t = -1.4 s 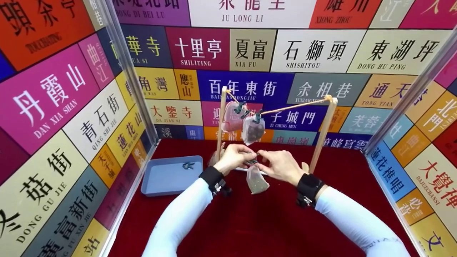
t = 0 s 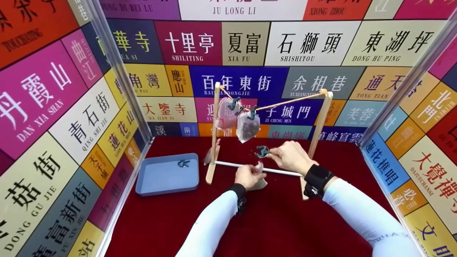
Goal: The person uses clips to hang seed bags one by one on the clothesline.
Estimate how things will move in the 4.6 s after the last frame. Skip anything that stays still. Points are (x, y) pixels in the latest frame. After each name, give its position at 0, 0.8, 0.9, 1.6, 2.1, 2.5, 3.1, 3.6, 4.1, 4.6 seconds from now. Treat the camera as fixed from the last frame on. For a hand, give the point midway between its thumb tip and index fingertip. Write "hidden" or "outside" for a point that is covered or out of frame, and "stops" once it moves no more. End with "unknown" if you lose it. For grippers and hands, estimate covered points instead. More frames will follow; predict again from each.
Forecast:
greenish-white mesh seed bag: (260, 180) (264, 158) (265, 152) (264, 135) stops
teal clip: (262, 151) (273, 107) (274, 107) (273, 114) (270, 116) stops
left hand: (267, 169) (270, 149) (271, 143) (267, 119) (272, 112) (267, 117) (226, 134) (191, 160) (189, 172) (192, 174)
right hand: (277, 154) (287, 108) (289, 106) (286, 111) (281, 117) (280, 120) (283, 144) (280, 159) (283, 169) (278, 174)

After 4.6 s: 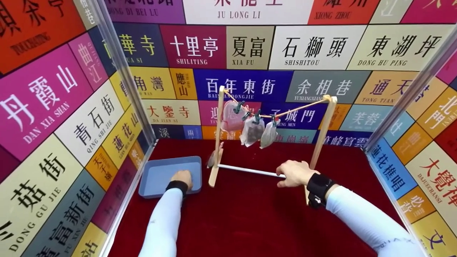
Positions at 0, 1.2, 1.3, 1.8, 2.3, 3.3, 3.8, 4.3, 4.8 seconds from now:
teal clip: hidden (242, 169) (245, 171) (250, 176) (258, 175) (268, 179) (267, 173) (281, 131) (288, 117)
pinkish-white mesh seed bag: (213, 158) (213, 158) (213, 158) (213, 158) (215, 156) (215, 150) (207, 149) (236, 159) (280, 150)
left hand: (194, 177) (248, 164) (252, 165) (253, 169) (219, 151) (224, 147) (212, 143) (241, 150) (279, 143)
right hand: (282, 178) (260, 170) (259, 168) (264, 173) (275, 173) (284, 177) (285, 171) (303, 133) (305, 113)

